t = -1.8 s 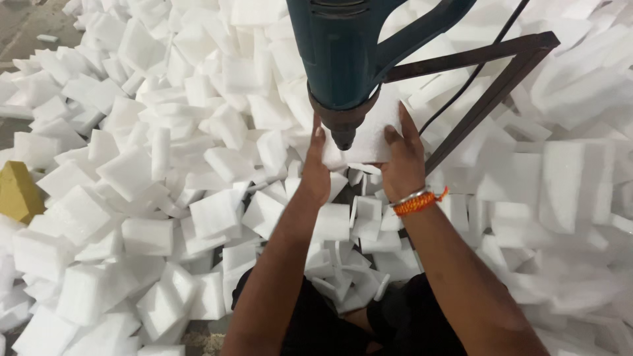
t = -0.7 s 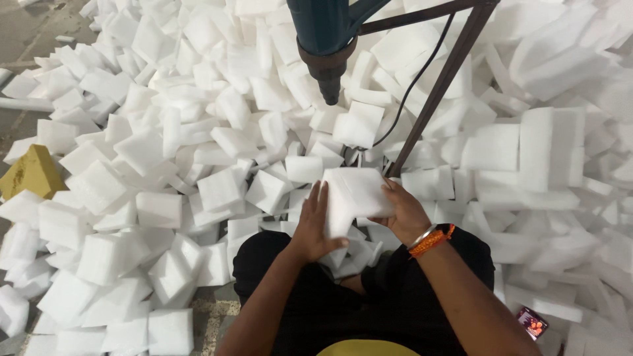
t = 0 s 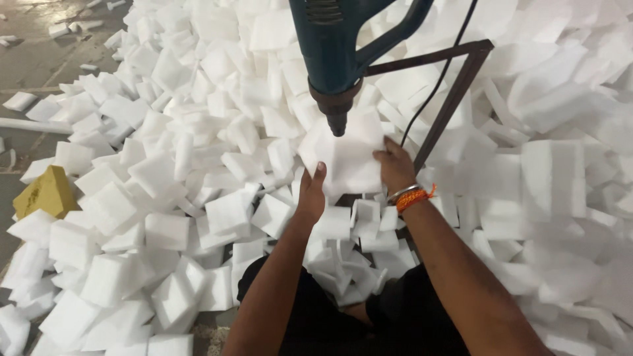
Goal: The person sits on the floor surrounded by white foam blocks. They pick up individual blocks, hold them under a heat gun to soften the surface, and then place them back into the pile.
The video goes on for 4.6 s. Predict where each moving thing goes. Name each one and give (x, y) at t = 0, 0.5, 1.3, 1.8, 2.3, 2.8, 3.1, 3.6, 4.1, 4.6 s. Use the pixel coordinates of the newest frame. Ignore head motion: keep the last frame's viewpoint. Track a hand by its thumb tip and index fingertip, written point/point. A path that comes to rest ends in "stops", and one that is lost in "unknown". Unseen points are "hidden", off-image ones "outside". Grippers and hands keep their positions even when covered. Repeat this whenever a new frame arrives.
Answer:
white foam corner assembly: (344, 156) (333, 177) outside outside hidden hidden hidden hidden hidden hidden
flat white foam block: (216, 289) (216, 289) (216, 289) (216, 289) (216, 289) (193, 271) (242, 236) (355, 265) (346, 262) (339, 267)
small angled white foam piece: hidden hidden hidden hidden hidden (233, 252) (281, 237) (379, 221) stops
left hand: (321, 168)/(318, 159) (310, 189)/(316, 183) outside (195, 315)/(179, 309) (199, 294)/(163, 292) (190, 286)/(180, 287) (245, 262)/(238, 249) (355, 269)/(343, 241) (344, 261)/(340, 244) (340, 269)/(328, 245)
right hand: (376, 154)/(381, 139) (364, 176)/(374, 156) (356, 260)/(355, 257) (359, 257)/(356, 254) (362, 263)/(364, 259) (354, 266)/(356, 260) (353, 264)/(355, 250) (358, 263)/(355, 251) (358, 273)/(355, 242) (428, 235)/(427, 203)

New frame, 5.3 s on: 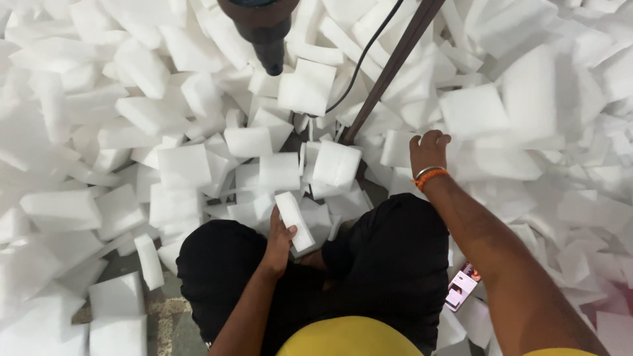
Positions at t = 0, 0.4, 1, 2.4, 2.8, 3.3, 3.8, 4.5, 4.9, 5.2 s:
flat white foam block: (294, 222) (295, 217) (285, 222) (258, 114) (261, 87) (261, 142) (271, 186) (275, 181) (268, 130) (256, 78)
L-shaped white foam piece: (401, 149) (346, 198) (326, 205) (302, 110) (304, 68) (298, 133) (305, 169) (310, 169) (303, 126) (294, 62)
left hand: (294, 227)/(281, 204) (282, 225)/(293, 209) (286, 235)/(272, 194) (248, 106)/(261, 94) (238, 57)/(255, 43) (253, 131)/(250, 106) (270, 192)/(254, 157) (284, 188)/(263, 156) (268, 132)/(257, 110) (247, 66)/(250, 53)
right hand: (417, 159)/(419, 136) (361, 211)/(336, 193) (337, 209)/(338, 180) (312, 96)/(307, 78) (310, 40)/(305, 24) (311, 116)/(315, 90) (321, 162)/(321, 141) (329, 168)/(334, 141) (321, 115)/(319, 100) (310, 41)/(310, 25)

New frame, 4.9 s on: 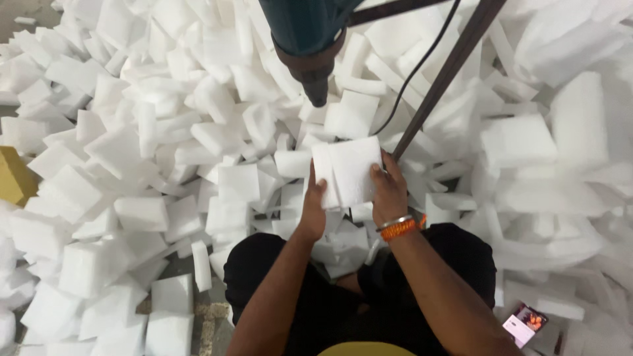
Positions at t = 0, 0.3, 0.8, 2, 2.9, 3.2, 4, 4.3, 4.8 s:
flat white foam block: (324, 176) (317, 128) (317, 131) (302, 221) (293, 121) (275, 179) hidden hidden hidden
L-shaped white foam piece: (357, 171) (352, 111) (354, 115) (347, 212) (345, 126) (313, 170) hidden hidden hidden
flat white foam block: (201, 265) (201, 265) (201, 265) (201, 265) (201, 265) (201, 265) (201, 265) (201, 265) (193, 245)
left hand: (324, 179)/(316, 158) (311, 121)/(315, 108) (306, 124)/(305, 104) (308, 222)/(282, 189) (302, 142)/(299, 122) (290, 196)/(274, 179) outside (178, 305)/(154, 295) (199, 255)/(170, 248)
right hand: (375, 166)/(374, 151) (369, 101)/(370, 86) (368, 107)/(375, 89) (362, 216)/(375, 181) (367, 127)/(376, 96) (334, 176)/(338, 152) (340, 216)/(339, 216) (362, 231)/(359, 226) (370, 234)/(371, 226)

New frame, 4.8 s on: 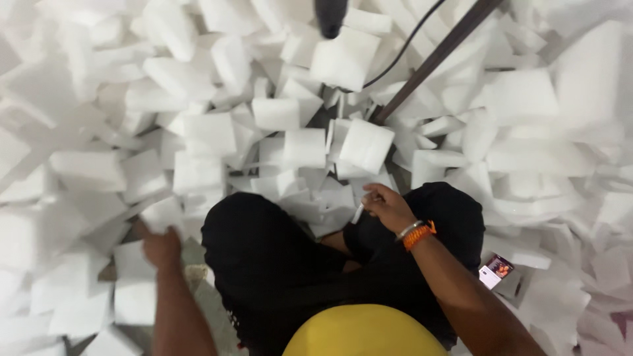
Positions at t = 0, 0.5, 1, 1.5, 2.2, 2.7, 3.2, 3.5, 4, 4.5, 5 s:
flat white foam block: (163, 215) (254, 213) (314, 196) (327, 187) (323, 190) (325, 192) (310, 198) (345, 205) (322, 206) (323, 207) (333, 200)
L-shaped white foam piece: hidden hidden hidden hidden hidden (500, 137) (368, 217) (383, 220) (370, 206) (364, 209) (370, 209)
small angled white foam piece: (365, 147) (372, 150) (358, 166) (250, 129) stops
left hand: (170, 223)/(133, 217) (237, 219)/(236, 203) (284, 197)/(294, 186) (292, 187)/(301, 178) (295, 192)/(299, 184) (295, 192)/(302, 184) (310, 203)/(320, 190) (319, 198)/(320, 186) (323, 195)/(335, 179) (317, 222)/(330, 203) (324, 223)/(318, 184)
right hand: (367, 198)/(366, 188) (385, 152)/(405, 139) (405, 159)/(396, 147) (518, 132)/(537, 131) (468, 152)/(501, 138) (521, 147)/(519, 140) (407, 239)/(404, 186) (392, 257)/(399, 202) (400, 224)/(396, 194) (392, 219)/(379, 193) (385, 228)/(378, 194)

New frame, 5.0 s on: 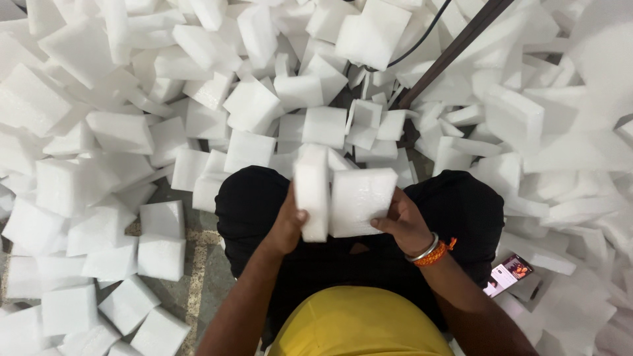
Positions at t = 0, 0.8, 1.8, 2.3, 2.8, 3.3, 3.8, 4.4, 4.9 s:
flat white foam block: (312, 193) (311, 185) (306, 180) (318, 184) (334, 178) (338, 129) (332, 18) (331, 90) (324, 139)
L-shaped white foam piece: (362, 201) (390, 182) (393, 213) (386, 181) (379, 179) (381, 125) (380, 16) (378, 86) (372, 140)
left hand: (305, 214)/(308, 171) (310, 205)/(293, 156) (299, 184)/(301, 170) (317, 195)/(304, 159) (346, 192)/(322, 147) (330, 125)/(340, 114) outside (327, 94)/(316, 62) (332, 152)/(314, 122)
right hand: (375, 221)/(373, 186) (406, 203)/(417, 163) (395, 248)/(397, 247) (401, 203)/(421, 161) (399, 198)/(415, 158) (400, 123)/(403, 101) outside (390, 84)/(413, 48) (384, 140)/(402, 102)

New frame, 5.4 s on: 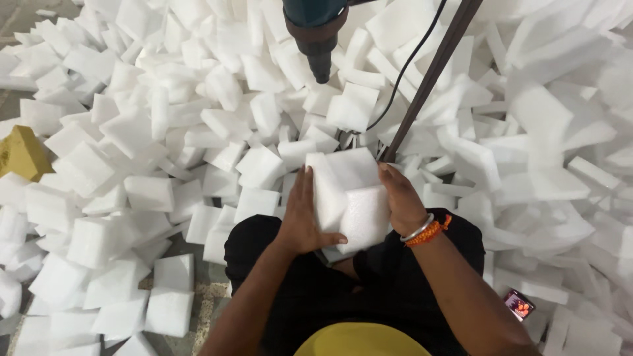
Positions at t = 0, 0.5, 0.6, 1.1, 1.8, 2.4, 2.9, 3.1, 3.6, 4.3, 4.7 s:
flat white foam block: (324, 193) (325, 209) (322, 201) (325, 210) (326, 183) (318, 102) (325, 99) (323, 112) (319, 168) (314, 186) (320, 176)
L-shaped white foam piece: (362, 198) (363, 207) (361, 204) (359, 202) (360, 181) (351, 90) (357, 83) (355, 103) (351, 160) (346, 179) (357, 176)
left hand: (347, 245)/(304, 169) (345, 225)/(303, 172) (341, 218)/(301, 172) (326, 196)/(312, 179) (320, 167)/(317, 155) (308, 78)/(310, 69) (315, 77)/(311, 71) (312, 94)/(307, 83) (316, 159)/(308, 137) (322, 200)/(305, 169) (317, 193)/(311, 158)
right hand: (382, 167)/(368, 166) (359, 181)/(369, 159) (356, 191)/(371, 161) (354, 209)/(376, 160) (372, 162)/(373, 150) (371, 64)/(364, 58) (370, 53)/(365, 57) (368, 76)/(365, 73) (361, 142)/(365, 126) (386, 151)/(375, 147) (368, 155)/(377, 131)

